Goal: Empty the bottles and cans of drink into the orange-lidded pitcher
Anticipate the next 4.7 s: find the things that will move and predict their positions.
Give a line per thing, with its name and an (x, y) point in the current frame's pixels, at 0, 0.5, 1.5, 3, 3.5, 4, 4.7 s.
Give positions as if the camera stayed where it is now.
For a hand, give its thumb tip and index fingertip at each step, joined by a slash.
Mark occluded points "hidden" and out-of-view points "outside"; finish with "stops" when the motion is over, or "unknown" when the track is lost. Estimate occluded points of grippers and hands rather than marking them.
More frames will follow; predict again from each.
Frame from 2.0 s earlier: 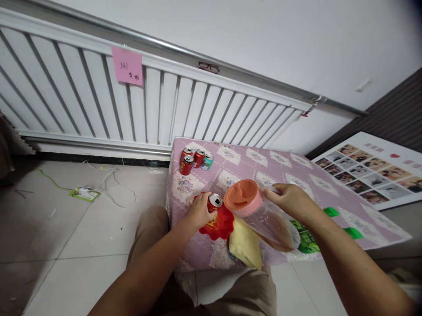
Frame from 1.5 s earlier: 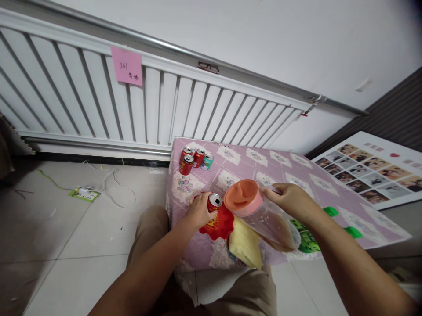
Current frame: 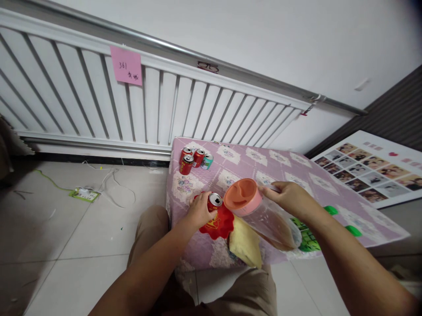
clear pitcher with orange lid: (261, 215) (261, 215) (261, 215) (262, 215) (258, 217) (255, 216) (253, 184)
right hand: (258, 186)/(277, 198) (258, 187)/(278, 198) (256, 187)/(273, 198) (254, 186)/(275, 197) (254, 189)/(271, 200) (262, 192)/(277, 204) (276, 181)/(274, 191)

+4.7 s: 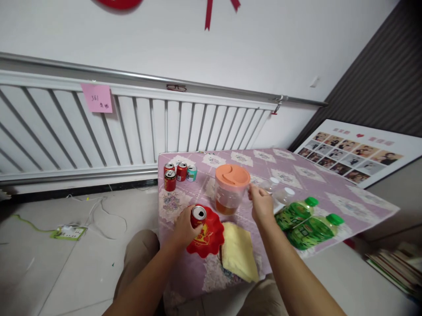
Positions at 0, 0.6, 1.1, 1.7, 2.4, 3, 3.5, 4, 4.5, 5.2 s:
red can with silver top: (198, 218) (197, 218) (197, 218) (196, 218) (196, 218) (194, 217) (193, 216) (197, 220) (211, 223) (219, 224)
yellow cloth: (239, 251) (239, 251) (239, 251) (239, 251) (239, 251) (239, 251) (237, 247) (245, 243) (226, 229) (231, 257)
left hand: (198, 225)/(196, 207) (199, 226)/(196, 207) (199, 226)/(195, 207) (198, 226)/(194, 207) (198, 228)/(194, 205) (198, 224)/(193, 204) (198, 223)/(193, 204) (202, 227)/(197, 206) (217, 235)/(212, 209) (222, 234)/(219, 206)
right hand: (249, 182)/(250, 193) (245, 188)/(243, 197) (247, 194)/(243, 199) (232, 231)/(228, 230) (229, 232)/(225, 231) (229, 233)/(225, 232) (220, 248)/(224, 229) (248, 246)/(244, 233) (227, 233)/(227, 214) (235, 235)/(218, 234)

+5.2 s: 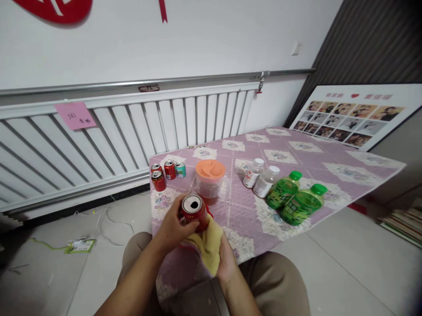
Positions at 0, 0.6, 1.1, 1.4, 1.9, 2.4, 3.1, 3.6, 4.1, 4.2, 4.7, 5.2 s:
red can with silver top: (193, 213) (189, 211) (196, 213) (200, 219) (196, 220) (199, 215) (199, 222) (191, 221) stops
yellow cloth: (208, 242) (224, 236) (211, 219) (218, 225) (215, 223) (214, 220) (215, 221) (211, 204) (202, 201) (203, 205) (200, 210) (211, 208)
left hand: (196, 222)/(192, 196) (194, 219)/(188, 196) (195, 219)/(191, 199) (196, 227)/(195, 204) (200, 230)/(195, 206) (199, 225)/(192, 206) (201, 236)/(197, 211) (194, 235)/(189, 206) (193, 234)/(185, 208) stops
right hand: (210, 221)/(196, 223) (228, 235)/(232, 219) (209, 224)/(216, 203) (216, 222)/(217, 203) (212, 218)/(213, 201) (213, 215)/(218, 200) (213, 218)/(216, 206) (216, 214)/(203, 200) (204, 216)/(197, 213) (204, 218)/(198, 214) (200, 226)/(194, 224) (216, 226)/(203, 218)

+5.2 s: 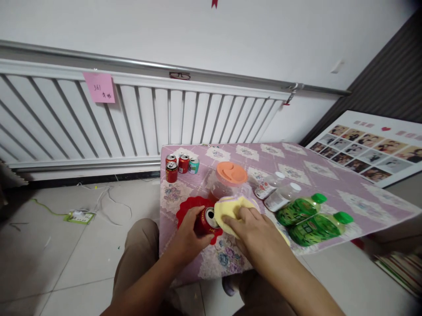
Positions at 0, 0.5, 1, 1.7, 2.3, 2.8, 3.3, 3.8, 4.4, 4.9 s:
red can with silver top: (206, 220) (213, 223) (203, 216) (226, 223) (251, 230) (271, 212) (260, 194) (257, 191) stops
yellow cloth: (234, 214) (253, 226) (237, 229) (244, 244) stops
left hand: (210, 235)/(205, 208) (213, 236)/(207, 208) (205, 221)/(195, 200) (227, 233)/(216, 206) (236, 239)/(226, 205) (175, 210)/(172, 200) (175, 213)/(173, 206) stops
right hand: (238, 233)/(223, 222) (257, 229)/(247, 213) (238, 243)/(234, 226) (226, 241)/(230, 216) (237, 240)/(245, 216) (258, 213)/(267, 210) (249, 196)/(258, 193) stops

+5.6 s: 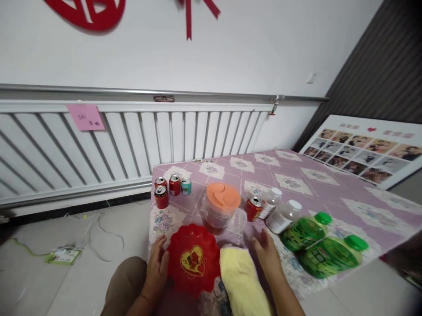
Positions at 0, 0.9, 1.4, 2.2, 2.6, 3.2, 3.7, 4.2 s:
red can with black rim band: (162, 197) (162, 196) (162, 195) (174, 212) (180, 235) (197, 255) (193, 249) (187, 243)
left hand: (167, 250)/(166, 239) (160, 202)/(153, 191) (166, 200)/(161, 188) (170, 210)/(171, 205) (185, 241)/(175, 223) (196, 277)/(189, 244) (190, 264)/(191, 230) (187, 254)/(183, 227)

